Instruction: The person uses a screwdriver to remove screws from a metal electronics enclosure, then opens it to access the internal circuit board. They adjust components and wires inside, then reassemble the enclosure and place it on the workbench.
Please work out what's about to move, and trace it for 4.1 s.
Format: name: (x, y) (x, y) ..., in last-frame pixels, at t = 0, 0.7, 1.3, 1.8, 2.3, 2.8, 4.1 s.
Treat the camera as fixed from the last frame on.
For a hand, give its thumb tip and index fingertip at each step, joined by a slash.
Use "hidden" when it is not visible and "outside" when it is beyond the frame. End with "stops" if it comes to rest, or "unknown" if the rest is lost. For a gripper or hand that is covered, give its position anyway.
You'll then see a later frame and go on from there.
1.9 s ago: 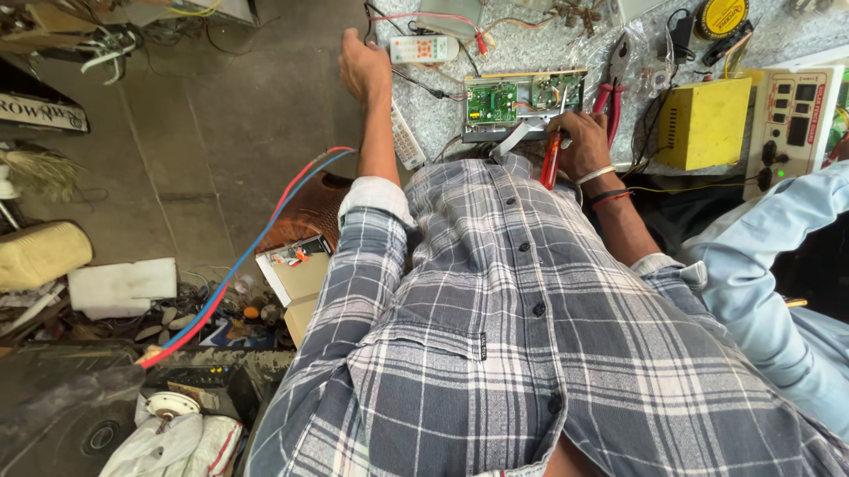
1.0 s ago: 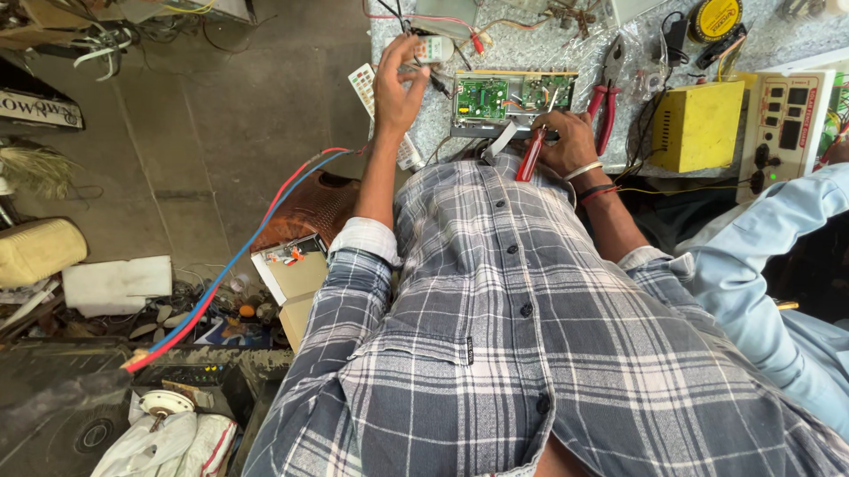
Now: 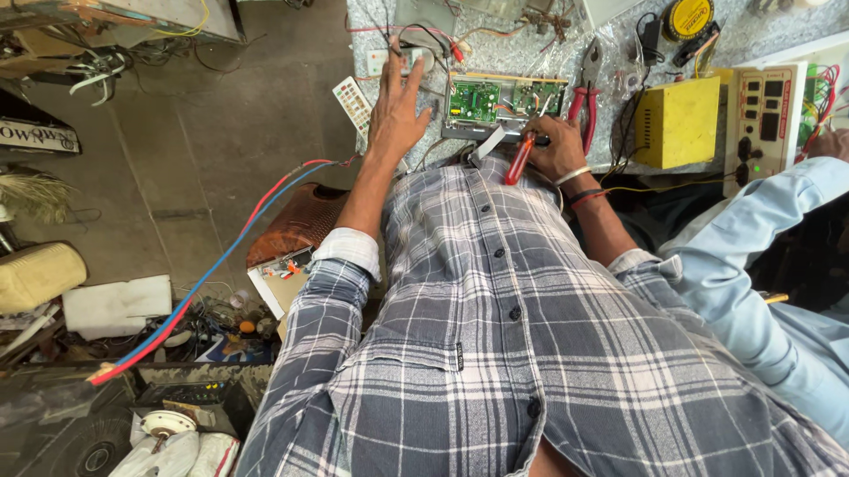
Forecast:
red-handled screwdriver: (521, 152) (553, 147) (524, 134) (552, 109) (523, 99) (537, 105) (529, 88)
left hand: (430, 109)/(420, 55) (458, 106)/(455, 97) (452, 103)/(454, 99) (484, 116)/(462, 98) (508, 120)/(456, 75) (508, 104)/(454, 70) (492, 94)/(463, 76)
right hand: (518, 145)/(528, 131) (529, 127)/(532, 117) (490, 130)/(487, 120) (511, 96)/(514, 92) (488, 92)/(486, 84) (501, 93)/(502, 84) (491, 79)/(489, 74)

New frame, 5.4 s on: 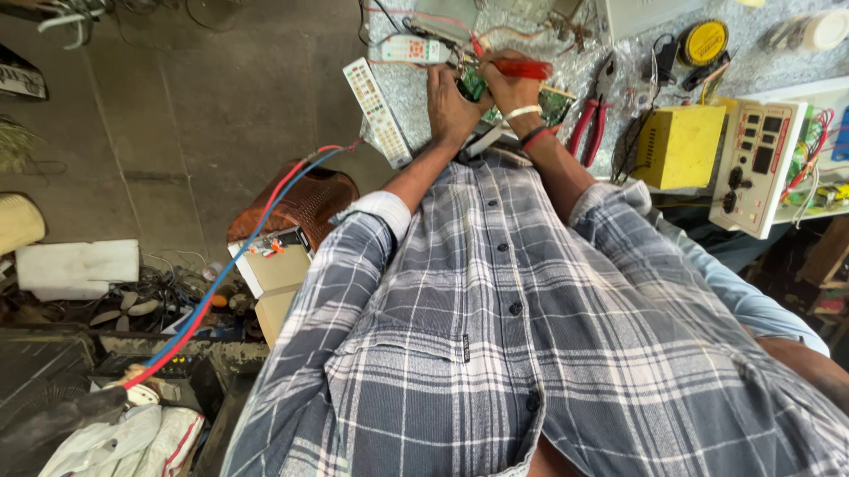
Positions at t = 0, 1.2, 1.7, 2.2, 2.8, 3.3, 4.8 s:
red-handled screwdriver: (515, 66) (526, 70) (504, 98) (505, 92) (517, 71) (499, 119) (458, 110)
black power cable: (403, 27) (403, 27) (403, 27) (403, 27) (403, 27) (403, 27) (381, 24)
left hand: (494, 82)/(462, 63) (491, 77)/(461, 59) (485, 72)/(460, 55) (489, 73)/(464, 54) (490, 74)/(455, 56) (489, 77)/(451, 56) (445, 60)/(449, 49)
right hand: (477, 56)/(473, 53) (487, 58)/(482, 55) (478, 81)/(474, 72) (481, 77)/(480, 66) (476, 56)/(476, 52) (481, 110)/(492, 93) (452, 104)/(460, 68)

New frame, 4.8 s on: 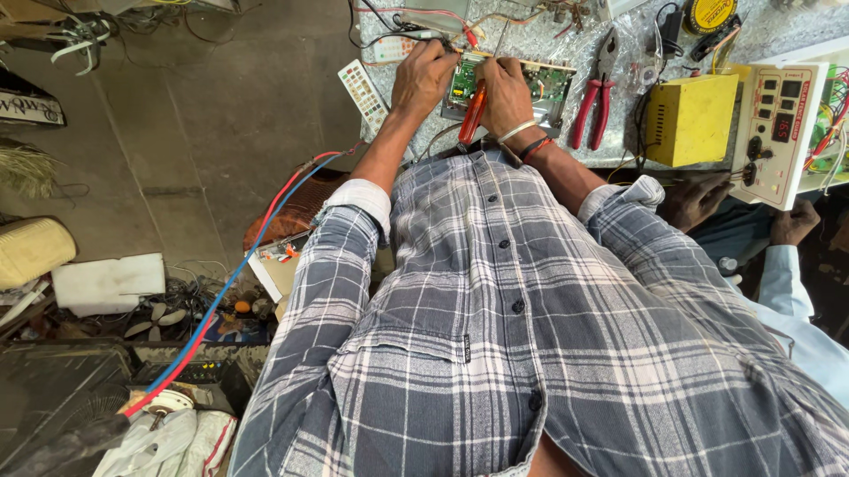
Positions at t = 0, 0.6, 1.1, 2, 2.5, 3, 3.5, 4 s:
left hand: (461, 59)/(465, 48) (465, 56)/(465, 56) (464, 51)/(462, 56) (454, 63)/(459, 54) (457, 60)/(457, 55) (460, 59)/(457, 59) (456, 58)/(456, 54) (489, 85)/(456, 70)

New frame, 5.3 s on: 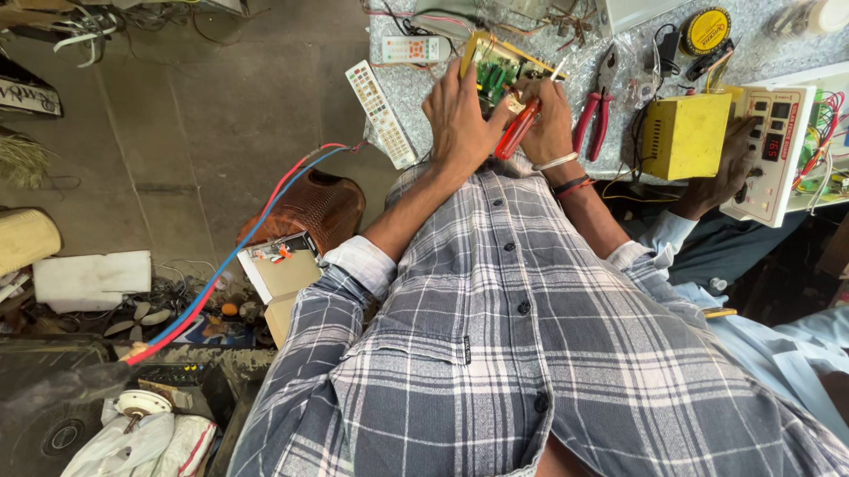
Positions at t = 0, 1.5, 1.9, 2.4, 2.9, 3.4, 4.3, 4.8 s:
red-handled screwdriver: (520, 125) (563, 74) (576, 73) (564, 80) (551, 104) (543, 99) (565, 129) (535, 57)
open metal enclosure with green circuit boards: (505, 82) (491, 55) (491, 58) (486, 61) (490, 60) (486, 61) (502, 76) (496, 65)
left hand: (506, 104)/(472, 64) (488, 64)/(496, 6) (483, 54)/(495, 1) (492, 77)/(487, 15) (496, 75)/(491, 16) (496, 80)/(485, 22) (497, 90)/(494, 41) (505, 96)/(492, 24)
right hand: (505, 113)/(528, 97) (533, 37)/(530, 25) (534, 36)/(543, 33) (522, 45)/(521, 36) (516, 57)/(523, 49) (511, 53)/(516, 45) (536, 90)/(534, 85) (510, 75)/(517, 71)

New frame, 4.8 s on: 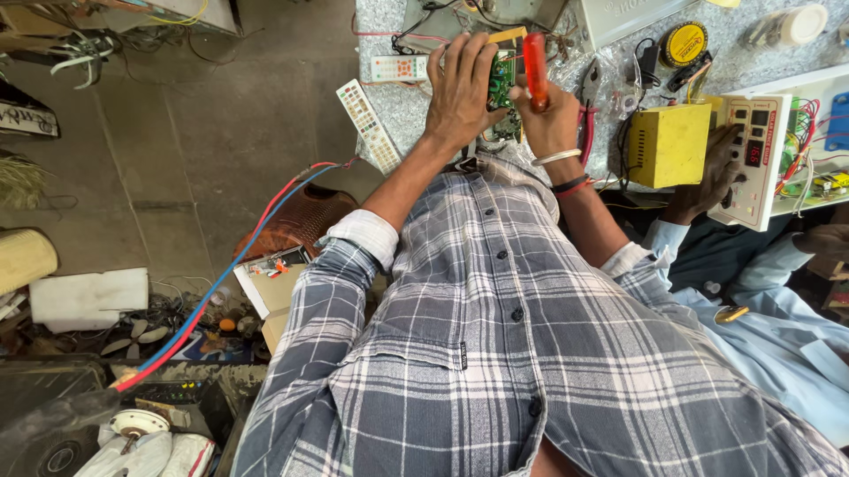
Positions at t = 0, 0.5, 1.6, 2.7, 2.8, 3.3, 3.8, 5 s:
red-handled screwdriver: (535, 74) (560, 53) (498, 123) (550, 101) (550, 103) (570, 109) (553, 132) (552, 139)
open metal enclosure with green circuit boards: (497, 82) (509, 82) (459, 119) (457, 121) (457, 120) (456, 119) (456, 120) (452, 125)
left hand: (506, 112)/(492, 45) (497, 78)/(477, 43) (487, 89)/(488, 69) (500, 140)/(491, 96) (500, 138)/(495, 88) (499, 143)/(497, 94) (503, 140)/(499, 91) (497, 148)/(495, 98)
right hand: (511, 92)/(518, 88) (526, 74)/(531, 80) (501, 146)/(508, 157) (515, 98)/(527, 98) (510, 102)/(522, 103) (521, 98)/(524, 98) (518, 108)/(520, 103) (514, 110)/(511, 108)

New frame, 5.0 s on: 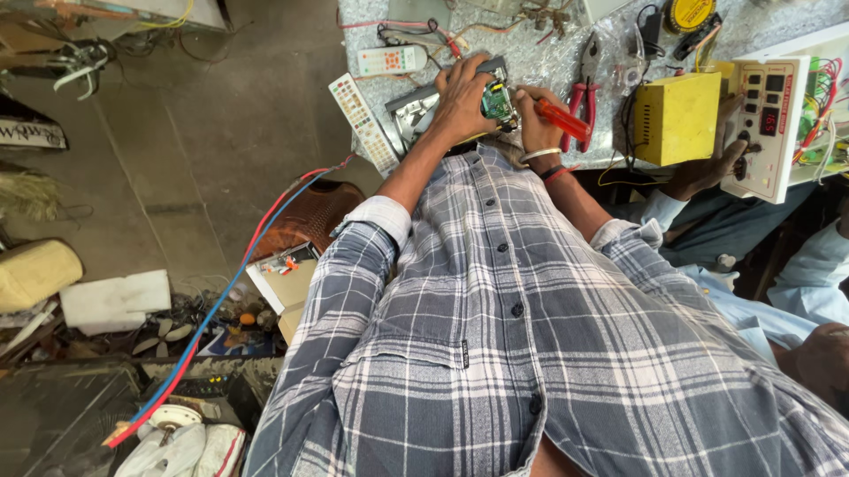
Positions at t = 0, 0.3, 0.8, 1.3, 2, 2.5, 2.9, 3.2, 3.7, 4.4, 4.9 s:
red-handled screwdriver: (557, 117) (553, 113) (548, 112) (547, 114) (551, 106) (563, 137) (561, 115) (558, 98) (563, 96) (567, 95) (572, 88)
right hand: (518, 87)/(514, 85) (518, 85)/(517, 86) (514, 86)/(513, 87) (513, 87)/(512, 86) (514, 82)/(513, 83) (522, 108)/(520, 105) (520, 97)/(522, 99) (517, 90)/(517, 89) (521, 86)/(519, 87) (518, 86)/(516, 83) (525, 84)/(523, 80)

